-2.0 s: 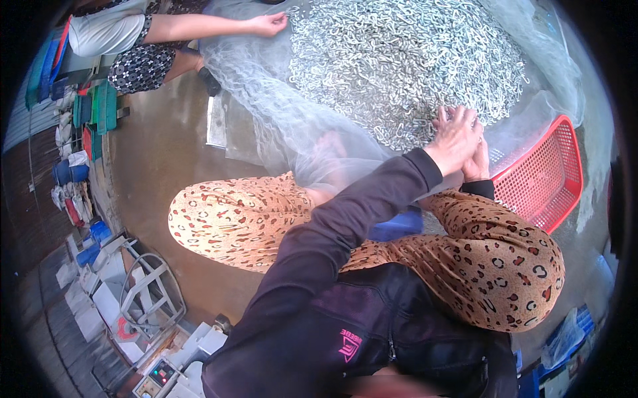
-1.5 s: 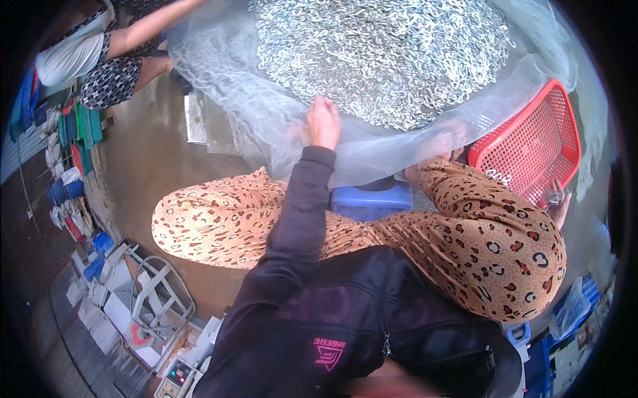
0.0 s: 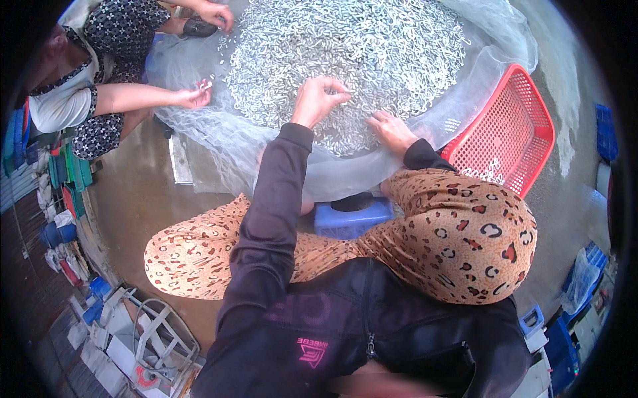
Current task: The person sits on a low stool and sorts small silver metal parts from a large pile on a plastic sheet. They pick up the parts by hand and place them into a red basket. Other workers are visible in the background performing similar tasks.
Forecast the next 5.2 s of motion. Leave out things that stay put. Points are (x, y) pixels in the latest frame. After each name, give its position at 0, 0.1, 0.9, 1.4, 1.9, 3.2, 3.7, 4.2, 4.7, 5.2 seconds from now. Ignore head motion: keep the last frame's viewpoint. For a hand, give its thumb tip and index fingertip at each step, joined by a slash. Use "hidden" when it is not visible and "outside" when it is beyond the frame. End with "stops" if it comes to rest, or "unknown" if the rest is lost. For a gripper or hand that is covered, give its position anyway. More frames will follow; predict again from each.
handful of silver metal hooks: hidden hidden (408, 111) (396, 118) hidden (378, 129) (412, 117) (455, 92) (369, 109) (380, 113)
small bunch of silver metal hooks: hidden hidden hidden hidden hidden hidden (339, 109) (329, 102) (319, 97) (331, 102)
left hand: (347, 95)/(343, 89) (342, 98)/(338, 96) (335, 92)/(332, 85) (340, 120)/(340, 123) (349, 115)/(340, 115) (329, 127)/(324, 127) (340, 96)/(342, 104) (367, 115)/(361, 116) (323, 97)/(319, 102) (325, 107)/(325, 108)
right hand: (374, 130)/(371, 124) (373, 122)/(372, 120) (412, 114)/(401, 97) (390, 107)/(386, 114) (374, 119)/(380, 119) (370, 134)/(370, 132) (406, 105)/(400, 99) (447, 77)/(438, 81) (368, 117)/(374, 109) (378, 123)/(384, 102)

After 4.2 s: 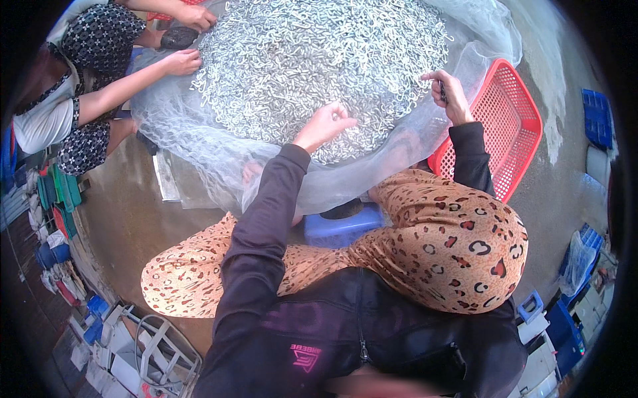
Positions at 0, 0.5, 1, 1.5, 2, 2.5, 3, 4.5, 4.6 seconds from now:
handful of silver metal hooks: (442, 92) (353, 114) (365, 118) (377, 122) (391, 127) (390, 127) (393, 128) hidden hidden
small bunch of silver metal hooks: (311, 111) (302, 106) (314, 109) (325, 112) (320, 118) (314, 126) hidden hidden hidden
left hand: (352, 121)/(345, 122) (306, 105)/(302, 110) (307, 116)/(308, 117) (331, 120)/(325, 126) (328, 117)/(320, 116) (323, 118)/(319, 121) (353, 133)/(346, 129) (322, 120)/(306, 126) (322, 118)/(305, 126)
right hand: (433, 76)/(424, 80) (353, 122)/(358, 114) (363, 127)/(368, 105) (360, 118)/(363, 118) (372, 111)/(366, 109) (381, 117)/(371, 109) (384, 116)/(377, 104) (362, 124)/(369, 121) (363, 125)/(370, 120)

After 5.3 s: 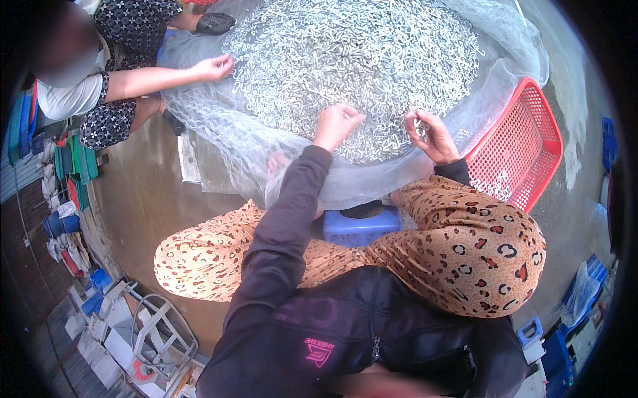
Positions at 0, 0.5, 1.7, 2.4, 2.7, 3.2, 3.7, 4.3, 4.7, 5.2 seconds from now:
handful of silver metal hooks: (419, 128) (408, 124) (426, 124) (421, 132) (430, 130) (404, 139) (526, 150) hidden hidden hidden
small bunch of silver metal hooks: hidden (325, 105) hidden hidden (339, 114) hidden hidden hidden hidden hidden
left hand: (358, 116)/(351, 116) (341, 101)/(344, 108) (355, 112)/(351, 124) (363, 127)/(361, 120) (351, 118)/(343, 120) (395, 132)/(391, 126) (388, 136)/(403, 122) (345, 128)/(354, 125) (340, 91)/(342, 82) (360, 90)/(365, 86)
right hand: (419, 114)/(407, 116) (403, 113)/(397, 115) (412, 104)/(410, 106) (433, 119)/(430, 128) (435, 117)/(428, 119) (405, 121)/(393, 120) (535, 143)/(526, 136) (506, 132)/(509, 120) (393, 142)/(387, 132) (412, 115)/(410, 95)

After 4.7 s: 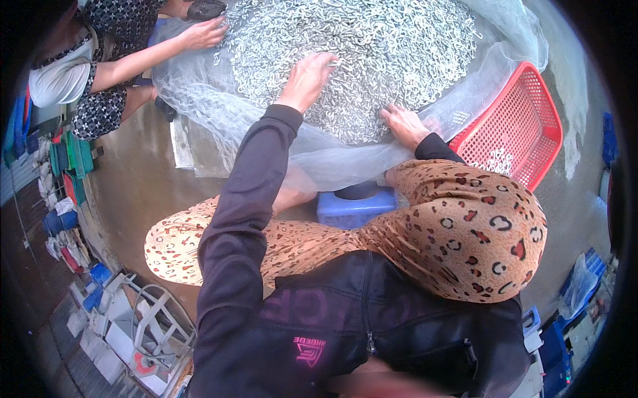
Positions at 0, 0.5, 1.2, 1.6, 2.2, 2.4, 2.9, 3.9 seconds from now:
handful of silver metal hooks: hidden hidden (374, 105) (397, 109) (382, 109) (389, 103) (397, 106) (407, 116)
left hand: (333, 70)/(334, 61) (353, 68)/(359, 65) (348, 119)/(345, 116) (356, 100)/(344, 85) (367, 109)/(364, 111) (373, 109)/(371, 101) (369, 105)/(370, 87) (345, 108)/(355, 112)
right hand: (388, 123)/(383, 113) (408, 95)/(406, 75) (381, 112)/(377, 99) (398, 92)/(387, 93) (386, 106)/(373, 99) (389, 97)/(383, 100) (388, 98)/(387, 101) (410, 108)/(404, 105)

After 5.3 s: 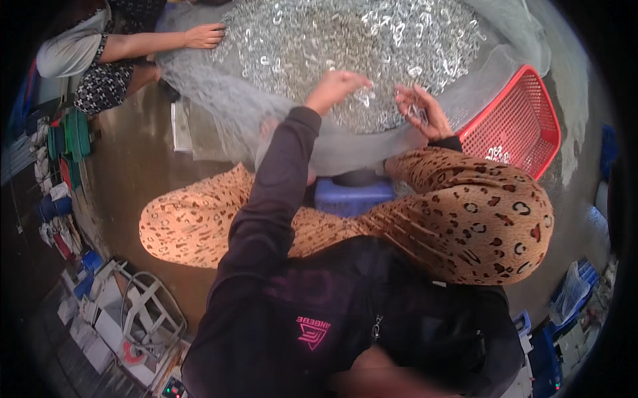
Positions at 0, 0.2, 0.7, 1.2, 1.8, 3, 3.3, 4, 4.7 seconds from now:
handful of silver metal hooks: (417, 112) (405, 115) (376, 93) (388, 102) (389, 94) (394, 98) (396, 100) (406, 98) (438, 101)
left hand: (358, 84)/(361, 85) (338, 73)/(347, 75) (368, 97)/(360, 94) (370, 91)/(366, 93) (358, 72)/(360, 73) (373, 99)/(374, 94) (381, 101)/(376, 97) (381, 69)/(376, 71) (368, 108)/(366, 100)
right hand: (413, 94)/(399, 90) (394, 98)/(390, 100) (374, 98)/(374, 94) (384, 83)/(376, 94) (392, 79)/(386, 81) (397, 91)/(392, 89) (396, 93)/(395, 93) (396, 87)/(394, 87) (441, 82)/(444, 95)

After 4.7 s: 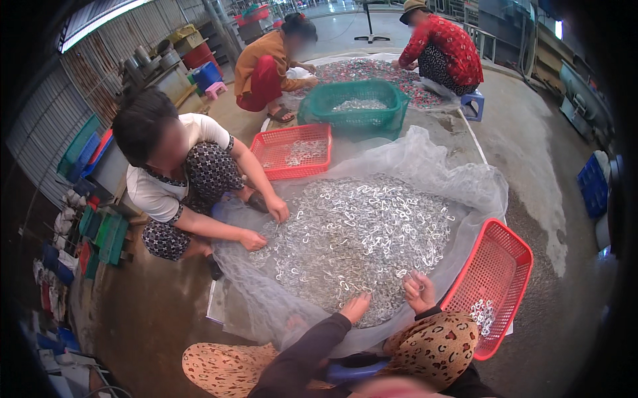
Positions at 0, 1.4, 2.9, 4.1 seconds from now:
handful of silver metal hooks: (417, 289) (394, 294) (487, 305) hidden
left hand: (370, 305)/(368, 299) (382, 289)/(377, 288) (360, 303)/(362, 296) (362, 297)/(357, 292)
right hand: (417, 275)/(421, 283) (393, 287)/(388, 287) (493, 281)/(490, 278) (385, 288)/(384, 289)

